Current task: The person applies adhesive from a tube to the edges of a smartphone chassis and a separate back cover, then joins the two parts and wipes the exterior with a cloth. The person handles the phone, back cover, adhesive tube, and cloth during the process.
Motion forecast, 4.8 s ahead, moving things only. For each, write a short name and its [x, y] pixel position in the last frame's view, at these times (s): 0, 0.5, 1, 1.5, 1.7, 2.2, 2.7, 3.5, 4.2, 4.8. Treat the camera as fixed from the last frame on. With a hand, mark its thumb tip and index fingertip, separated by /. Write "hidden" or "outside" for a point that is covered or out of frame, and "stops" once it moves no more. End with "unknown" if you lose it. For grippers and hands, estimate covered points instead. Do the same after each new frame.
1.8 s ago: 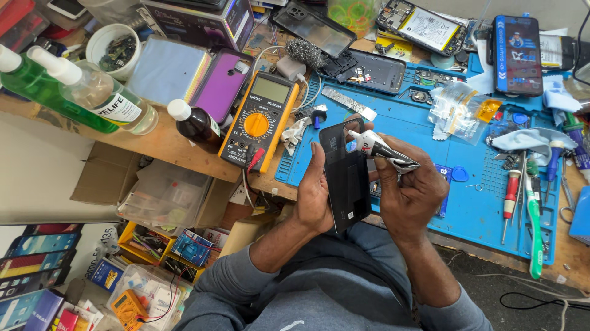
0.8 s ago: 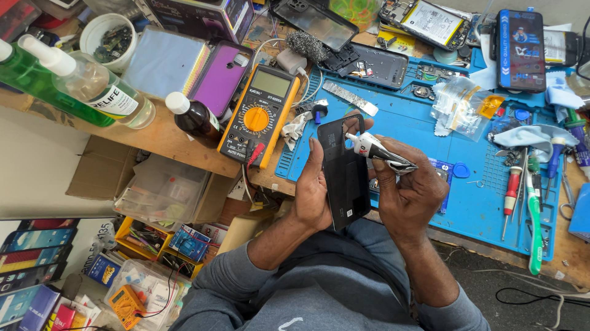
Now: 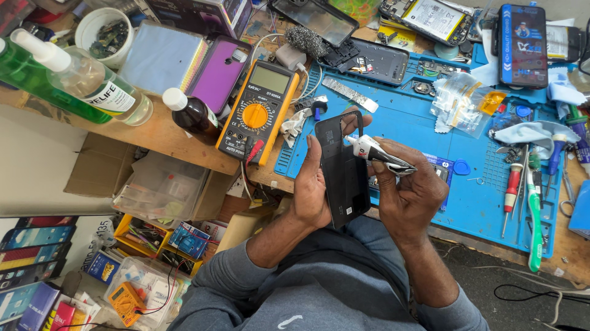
dark phone back cover: [343, 169] [343, 169] [343, 169] [341, 170] [340, 169] [340, 168] [339, 168] [340, 170] [422, 114] [447, 110]
white and black adhesive tube: [379, 154] [379, 157] [379, 161] [379, 164] [382, 163] [381, 163] [384, 161] [396, 163] [571, 187] [534, 182]
left hand: [306, 135]/[353, 115] [306, 134]/[351, 115] [304, 135]/[352, 116] [303, 136]/[349, 116] [301, 136]/[348, 116] [301, 135]/[348, 113] [298, 134]/[347, 112] [298, 136]/[348, 115] [380, 76]/[412, 57] [316, 104]/[318, 91]
right hand: [376, 161]/[385, 144] [376, 164]/[384, 148] [376, 168]/[384, 152] [375, 171]/[384, 158] [378, 170]/[387, 156] [378, 170]/[387, 156] [382, 169]/[391, 153] [394, 170]/[406, 156] [579, 204]/[576, 184] [543, 200]/[526, 189]

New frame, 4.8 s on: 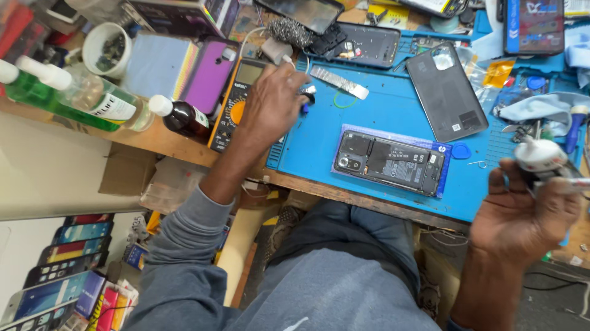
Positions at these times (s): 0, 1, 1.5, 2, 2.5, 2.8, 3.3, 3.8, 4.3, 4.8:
white and black adhesive tube: [546, 165] [506, 158] [396, 134] [393, 134] [393, 134] [393, 134] [394, 136] [393, 138] [398, 145] [401, 144]
small blue tube cap: [305, 108] [306, 100] [337, 106] [341, 106] [341, 106] [342, 106] [344, 109] [342, 110] [343, 114] [343, 116]
left hand: [306, 95]/[306, 82] [305, 108]/[304, 96] [332, 111]/[335, 103] [336, 111]/[341, 103] [336, 112]/[341, 103] [337, 112]/[342, 103] [339, 114]/[344, 106] [337, 116]/[342, 108] [337, 117]/[340, 111] [339, 119]/[341, 115]
right hand: [555, 185]/[537, 173] [509, 169]/[510, 147] [406, 139]/[400, 123] [401, 140]/[397, 124] [401, 141]/[396, 124] [401, 141]/[396, 124] [403, 143]/[397, 126] [401, 145]/[396, 128] [394, 155]/[404, 134] [399, 154]/[408, 135]

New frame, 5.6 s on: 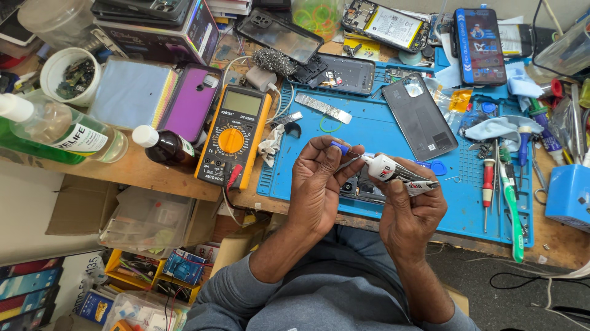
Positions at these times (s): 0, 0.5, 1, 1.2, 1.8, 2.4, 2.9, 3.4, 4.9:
dark phone back cover: [419, 117] [419, 117] [419, 117] [419, 117] [419, 117] [419, 117] [417, 115] [382, 129] [399, 142]
white and black adhesive tube: [395, 171] [394, 174] [396, 177] [397, 176] [388, 181] [529, 126] hidden hidden [519, 128]
small blue tube cap: [340, 147] [342, 149] [342, 153] [342, 154] [350, 169] hidden hidden hidden [487, 113]
left hand: [336, 150]/[337, 145] [337, 151]/[339, 146] [338, 155]/[337, 146] [341, 157]/[337, 150] [351, 172]/[349, 164] [315, 168]/[303, 140] [314, 174]/[307, 149] [362, 150]/[357, 140] [381, 157]/[369, 90]
right hand: [396, 182]/[399, 163] [393, 185]/[399, 166] [394, 187]/[399, 169] [398, 188]/[400, 167] [384, 188]/[390, 167] [503, 130]/[540, 119] [434, 122]/[442, 103] [416, 148]/[427, 120] [440, 187]/[408, 152]

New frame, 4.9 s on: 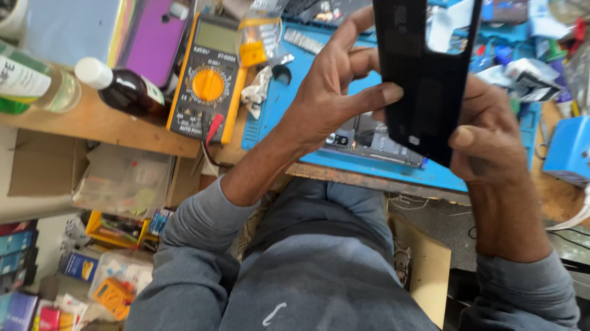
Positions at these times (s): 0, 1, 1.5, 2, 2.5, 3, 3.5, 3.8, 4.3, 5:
dark phone back cover: [424, 74] [372, 131] [368, 131] [368, 131] [367, 130] [359, 88] outside outside outside outside
smartphone chassis: [373, 140] [377, 136] [374, 135] [373, 136] [368, 134] [354, 90] outside outside outside [378, 10]
crumpled white cloth: [256, 92] [256, 92] [256, 92] [256, 92] [256, 92] [256, 92] [256, 92] [256, 92] [314, 68] [426, 23]
left hand: [392, 99]/[381, 15] [302, 130]/[322, 109] [307, 135]/[328, 117] [309, 139]/[324, 125] [313, 160]/[307, 125] [349, 93]/[350, 83] outside outside outside outside
right hand: [461, 132]/[424, 93] [395, 170]/[383, 135] [393, 171]/[382, 137] [392, 172]/[381, 137] [385, 162]/[387, 117] [456, 76]/[471, 50] [492, 87]/[495, 71] [441, 75]/[436, 53] [287, 82]/[286, 67] [405, 40]/[407, 42]

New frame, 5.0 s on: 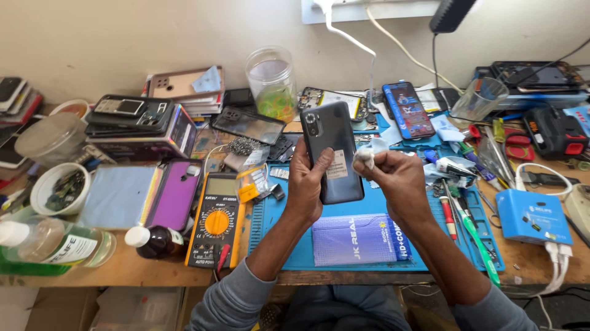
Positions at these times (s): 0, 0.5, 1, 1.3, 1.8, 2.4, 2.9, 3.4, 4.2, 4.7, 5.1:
dark phone back cover: [332, 153] [349, 168] [362, 185] [367, 192] [375, 201] [360, 195] [333, 164] [352, 180] [371, 198] [373, 204] [387, 217]
smartphone chassis: [332, 153] [349, 168] [362, 185] [367, 192] [375, 201] [360, 195] [333, 164] [352, 180] [371, 198] [373, 204] [387, 217]
crumpled white cloth: [365, 158] [383, 122] [383, 132] [376, 136] [392, 117] [400, 160] [382, 202] [387, 189] [404, 161] [415, 174] [392, 179]
left hand: [329, 149]/[324, 133] [353, 168]/[351, 149] [366, 186]/[365, 163] [371, 192]/[370, 166] [379, 205]/[381, 181] [324, 161]/[353, 159] [341, 161]/[327, 143] [360, 179]/[349, 157] [380, 199]/[377, 171] [385, 211]/[384, 174] [396, 224]/[393, 190]
right hand: [357, 166]/[360, 166] [374, 132]/[379, 128] [378, 146]/[379, 145] [372, 151]/[375, 151] [382, 120]/[383, 124] [402, 165]/[394, 158] [379, 201]/[379, 191] [379, 185]/[383, 186] [396, 156]/[393, 145] [402, 164]/[409, 169] [377, 176]/[389, 177]

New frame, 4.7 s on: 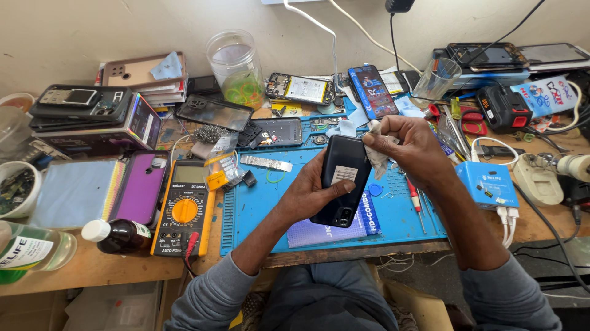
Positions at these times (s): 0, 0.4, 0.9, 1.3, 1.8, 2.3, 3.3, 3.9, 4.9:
dark phone back cover: [341, 181] [355, 192] [342, 178] [342, 180] [337, 169] [329, 200] [321, 205] [285, 179] [298, 159]
smartphone chassis: [341, 181] [355, 192] [342, 178] [342, 180] [337, 166] [328, 198] [321, 203] [285, 179] [298, 159]
crumpled white cloth: [378, 149] [358, 156] [382, 140] [359, 144] [378, 152] [370, 158] [370, 158] [370, 158] [334, 187]
left hand: [353, 186]/[351, 152] [363, 198]/[360, 166] [338, 161]/[341, 148] [345, 164]/[343, 159] [331, 180]/[328, 167] [321, 209]/[319, 198] [305, 206]/[304, 199] [288, 184]/[281, 169] [309, 163]/[299, 148]
right hand: [366, 140]/[373, 145] [344, 154]/[355, 155] [382, 138]/[377, 133] [362, 149]/[355, 135] [369, 157]/[367, 145] [371, 193]/[361, 171] [335, 205]/[336, 197] [332, 192]/[325, 181] [336, 191]/[337, 184]

